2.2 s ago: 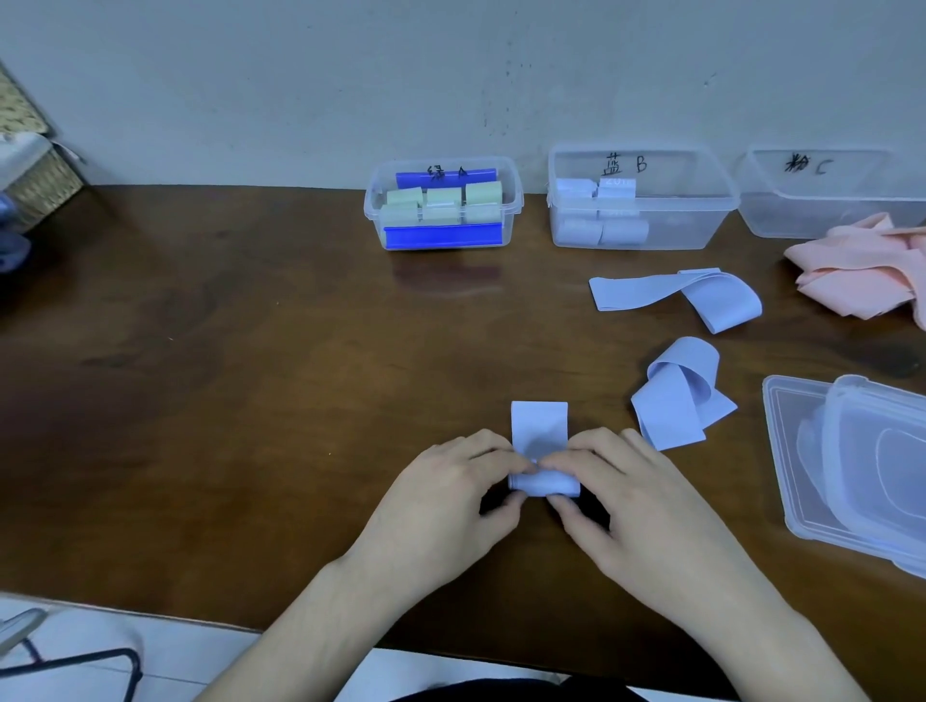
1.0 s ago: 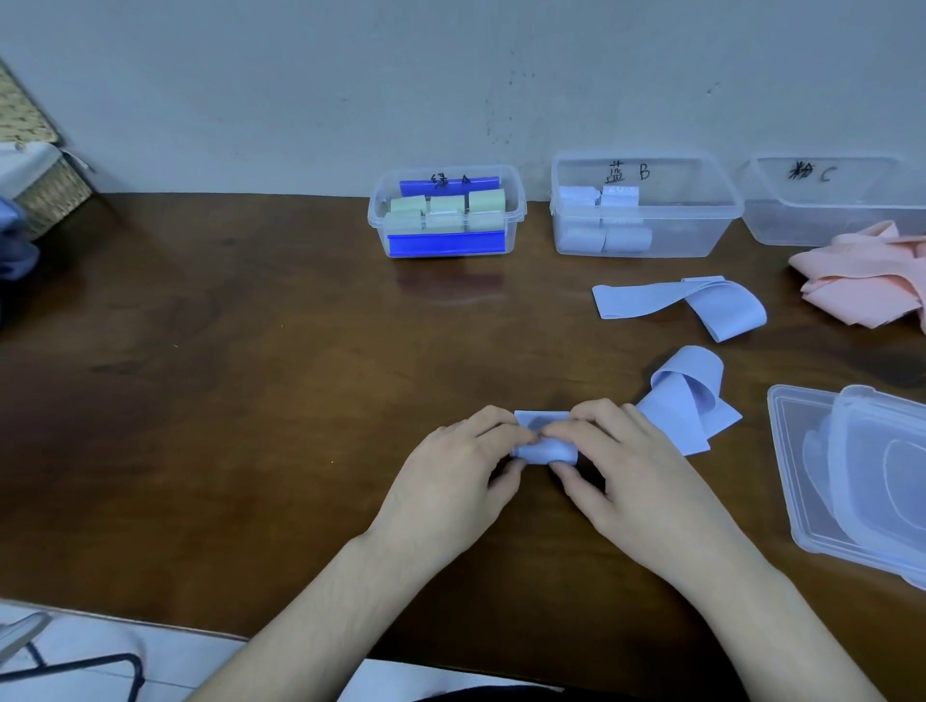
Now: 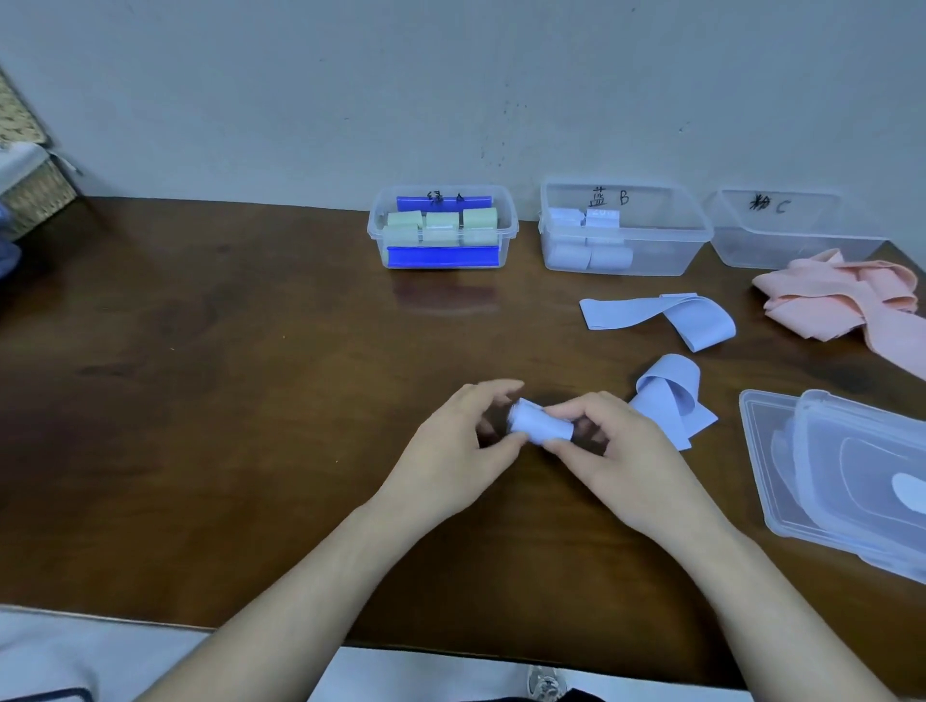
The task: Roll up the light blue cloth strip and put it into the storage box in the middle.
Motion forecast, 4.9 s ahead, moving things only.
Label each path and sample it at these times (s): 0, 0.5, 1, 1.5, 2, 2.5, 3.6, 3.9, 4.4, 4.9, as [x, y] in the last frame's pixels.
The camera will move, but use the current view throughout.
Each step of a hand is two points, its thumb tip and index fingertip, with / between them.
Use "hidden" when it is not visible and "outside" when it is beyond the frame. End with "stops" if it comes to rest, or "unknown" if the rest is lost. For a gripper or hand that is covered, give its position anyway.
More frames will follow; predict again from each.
light blue cloth strip: [540, 423] [514, 425] [499, 444] [511, 454] [565, 388] [658, 336] [681, 231] [670, 197] [639, 215] [632, 224]
left hand: [522, 433]/[524, 382] [514, 417]/[515, 400] [499, 430]/[512, 407] [516, 466]/[520, 429] [566, 401]/[570, 365] [665, 346]/[646, 303] [680, 231]/[673, 205] [617, 195]/[625, 193] [605, 210]/[609, 206] [606, 214]/[593, 230]
right hand: [549, 437]/[541, 414] [504, 465]/[534, 380] [484, 475]/[497, 406] [482, 479]/[518, 433] [541, 434]/[584, 373] [694, 355]/[698, 316] [682, 249]/[674, 232] [675, 210]/[671, 192] [649, 217]/[640, 212] [642, 217]/[638, 210]

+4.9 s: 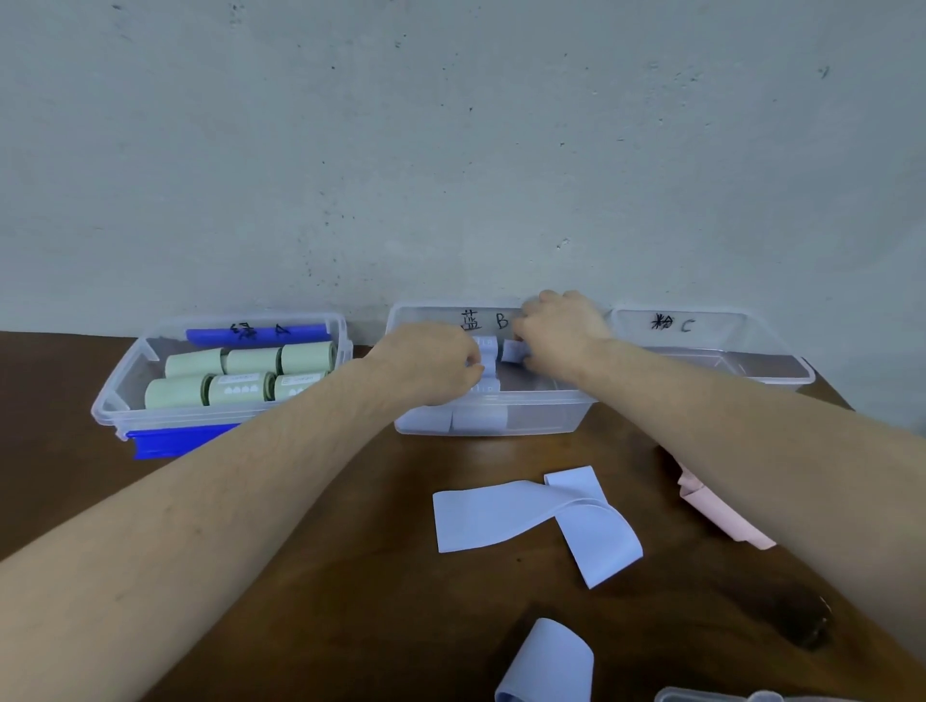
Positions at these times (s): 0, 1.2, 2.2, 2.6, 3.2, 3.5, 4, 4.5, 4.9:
light blue cloth strip: [541, 505] [541, 505] [537, 522] [511, 558] [335, 634] [323, 655] [358, 690] outside outside
left hand: [471, 358]/[461, 371] [503, 384]/[514, 375] [555, 664]/[553, 621] [484, 643]/[488, 579] [243, 561]/[287, 517] [269, 626]/[288, 499] [360, 569]/[375, 533] outside outside
right hand: [527, 344]/[524, 332] [553, 334]/[543, 325] [611, 536]/[597, 543] [531, 546]/[522, 555] [266, 550]/[256, 572] outside/[302, 696] outside outside outside

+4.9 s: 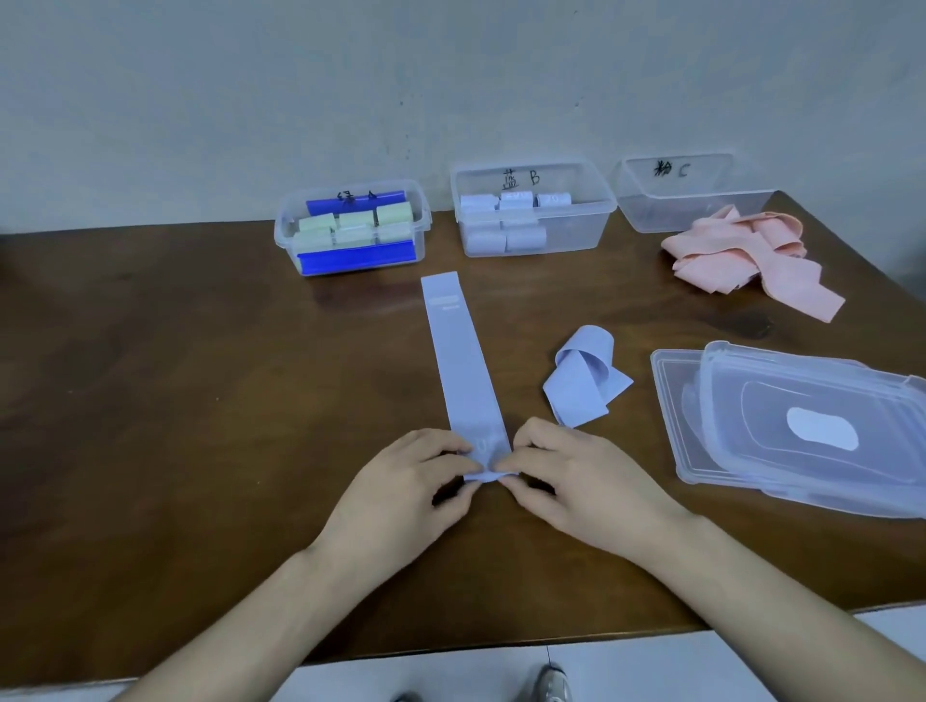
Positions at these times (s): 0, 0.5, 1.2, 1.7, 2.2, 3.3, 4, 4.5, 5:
light blue cloth strip: [464, 378] [467, 386] [466, 386] [464, 380] [465, 377] [474, 396] [474, 390] [472, 383] [473, 378]
left hand: [475, 487]/[482, 473] [478, 492]/[481, 483] [478, 486]/[480, 473] [471, 479]/[481, 469] [470, 464]/[479, 463] [478, 481]/[490, 473] [471, 483]/[481, 471] [467, 469]/[481, 453] [467, 466]/[479, 449]
right hand: [505, 479]/[494, 469] [507, 490]/[498, 483] [499, 483]/[485, 465] [498, 473]/[485, 468] [496, 455]/[491, 455] [504, 493]/[496, 480] [509, 491]/[498, 471] [506, 470]/[494, 448] [504, 451]/[487, 439]

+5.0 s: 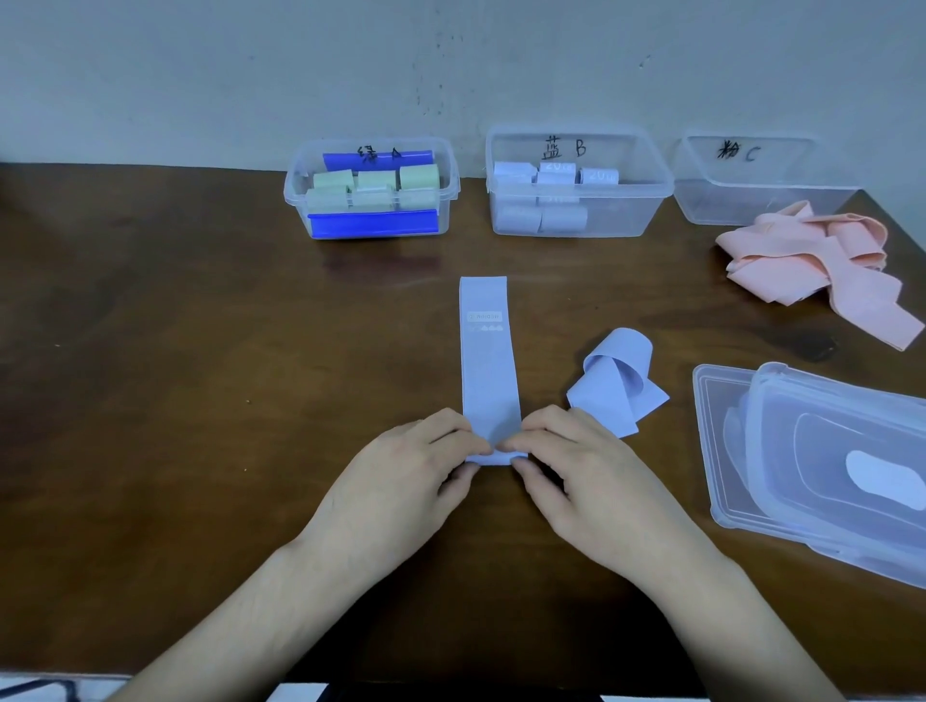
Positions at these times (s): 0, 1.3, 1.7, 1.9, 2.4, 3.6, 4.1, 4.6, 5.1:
light blue cloth strip: [489, 376] [488, 365] [493, 423] [493, 423] [492, 412] [491, 396] [491, 389] [491, 382] [492, 380]
left hand: [474, 476]/[489, 459] [475, 437]/[487, 420] [475, 508]/[490, 489] [479, 491]/[496, 471] [471, 491]/[486, 470] [471, 458]/[485, 435] [470, 437]/[485, 416] [472, 412]/[488, 387] [470, 416]/[481, 395]
right hand: [516, 464]/[499, 448] [505, 424]/[487, 409] [516, 500]/[500, 486] [511, 500]/[498, 477] [506, 479]/[495, 461] [506, 446]/[493, 429] [504, 431]/[494, 414] [504, 420]/[495, 397] [500, 409]/[489, 389]

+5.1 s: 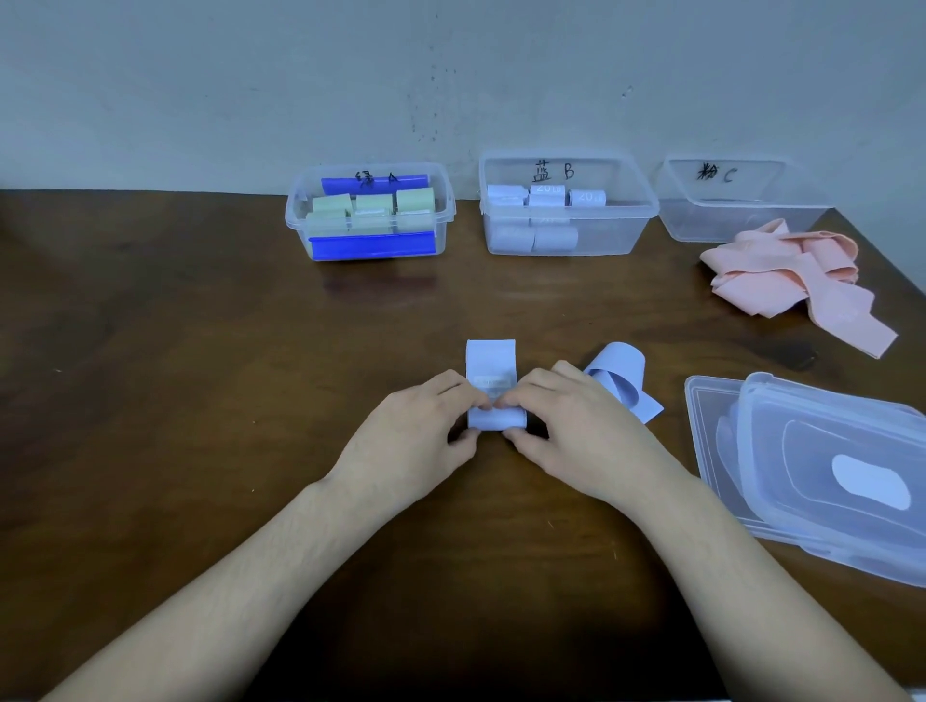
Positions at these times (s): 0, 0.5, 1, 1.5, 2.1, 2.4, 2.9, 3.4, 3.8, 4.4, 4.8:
light blue cloth strip: [493, 395] [504, 471] [504, 463] [504, 455] [503, 444] [504, 438] [503, 424] [508, 402] [541, 385] [623, 306] [596, 249]
left hand: [473, 430]/[484, 410] [487, 526]/[496, 496] [491, 515]/[500, 480] [490, 479]/[500, 450] [489, 456]/[502, 432] [483, 463]/[496, 438] [485, 450]/[496, 408] [481, 407]/[501, 374] [550, 382]/[562, 359] [643, 326]/[622, 272] [610, 252]/[599, 218]
right hand: [503, 423]/[491, 404] [524, 514]/[503, 490] [518, 501]/[507, 479] [520, 491]/[510, 464] [515, 469]/[511, 447] [513, 450]/[503, 427] [513, 444]/[497, 404] [517, 422]/[508, 394] [531, 418]/[560, 388] [618, 352]/[621, 273] [624, 265]/[612, 236]

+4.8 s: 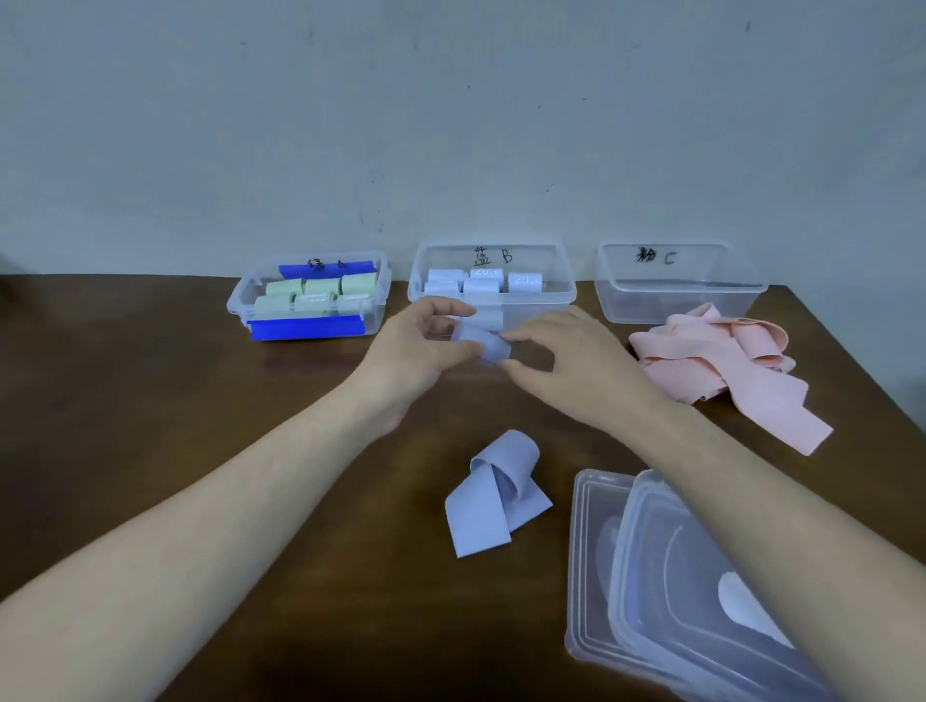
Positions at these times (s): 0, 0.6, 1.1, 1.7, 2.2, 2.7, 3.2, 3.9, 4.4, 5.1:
light blue cloth strip: [480, 342] [503, 251] [519, 287] stops
light blue cloth strip: [495, 491] [495, 491] [495, 491] [495, 491] [495, 491] [495, 491] [495, 491] [496, 496] [470, 458] [379, 437]
left hand: [484, 346]/[475, 314] [504, 262]/[504, 237] [483, 266]/[512, 272] [487, 277]/[509, 283] [485, 278]/[510, 282] [485, 276]/[515, 276] [482, 269]/[514, 265] [490, 478]/[505, 451] [471, 475]/[475, 431] [307, 417]/[335, 441]
right hand: [501, 358]/[499, 328] [512, 264]/[509, 252] [526, 294]/[518, 281] [521, 292]/[520, 284] [514, 292]/[520, 291] [517, 293]/[518, 283] [539, 260]/[547, 273] [510, 490]/[509, 443] [466, 428]/[461, 397] [308, 377]/[314, 354]

